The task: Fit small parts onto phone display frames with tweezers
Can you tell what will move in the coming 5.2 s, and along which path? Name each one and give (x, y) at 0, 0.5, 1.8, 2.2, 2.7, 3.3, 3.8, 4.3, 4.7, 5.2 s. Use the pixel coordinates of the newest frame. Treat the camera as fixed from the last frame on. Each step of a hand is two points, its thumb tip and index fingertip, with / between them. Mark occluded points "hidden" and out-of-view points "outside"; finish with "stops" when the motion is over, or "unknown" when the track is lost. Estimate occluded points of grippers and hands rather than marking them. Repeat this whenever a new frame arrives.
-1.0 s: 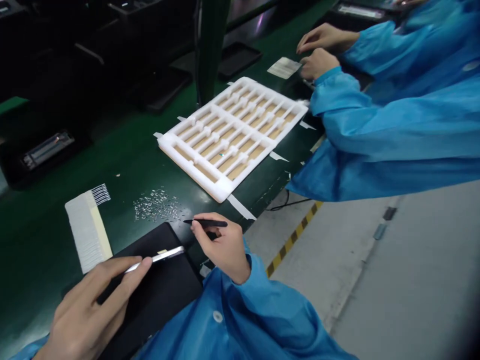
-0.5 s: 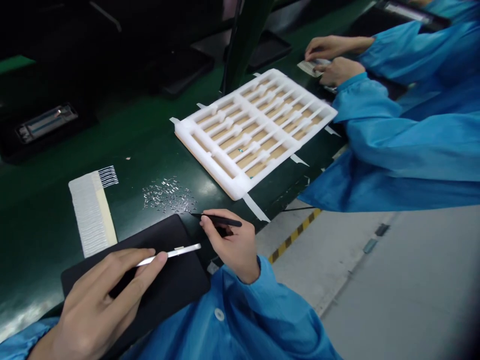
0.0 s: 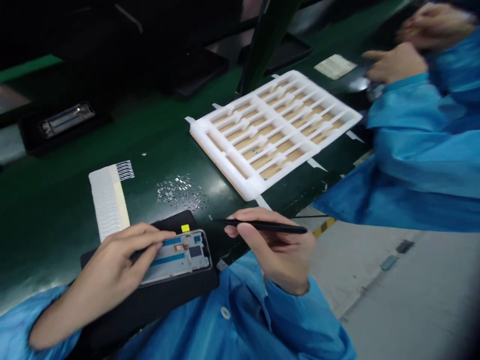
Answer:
black tweezers: (263, 226) (227, 220) (227, 241) (217, 213) (216, 225) (214, 232) (225, 210) (243, 224) (240, 221) (237, 215)
left hand: (160, 247)/(178, 237) (168, 240)/(177, 236) (166, 245)/(180, 239) stops
right hand: (235, 223)/(234, 220) (206, 223)/(204, 221) (210, 239)/(203, 236) (201, 214)/(202, 217) (201, 228)/(197, 226) (202, 234)/(195, 233) (207, 211)/(207, 211) (227, 225)/(225, 222) (226, 222)/(223, 218) (222, 217)/(221, 214)

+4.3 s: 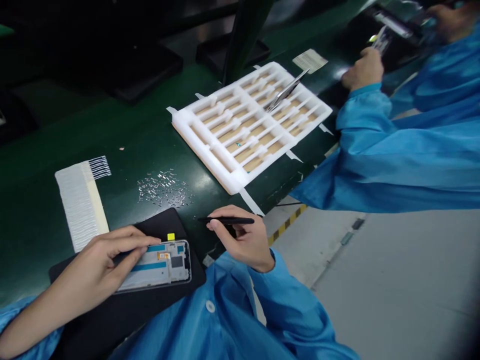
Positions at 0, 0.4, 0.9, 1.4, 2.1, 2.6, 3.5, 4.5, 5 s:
black tweezers: (227, 220) (224, 217) (221, 212) (221, 225) (186, 238) (189, 237) (188, 259) (207, 239) (210, 263)
left hand: (148, 251)/(162, 241) (148, 252)/(162, 240) (150, 250)/(163, 241) (148, 248)/(163, 244) (150, 248)/(162, 242) (154, 245)/(162, 243) (151, 244)/(162, 236) (99, 179)/(102, 180) (128, 238)/(132, 230)
right hand: (212, 222)/(209, 219) (210, 219)/(208, 215) (206, 214)/(205, 211) (200, 229)/(196, 228) (171, 245)/(165, 244) (173, 242)/(167, 241) (176, 256)/(164, 252) (190, 240)/(182, 237) (198, 257)/(179, 250)

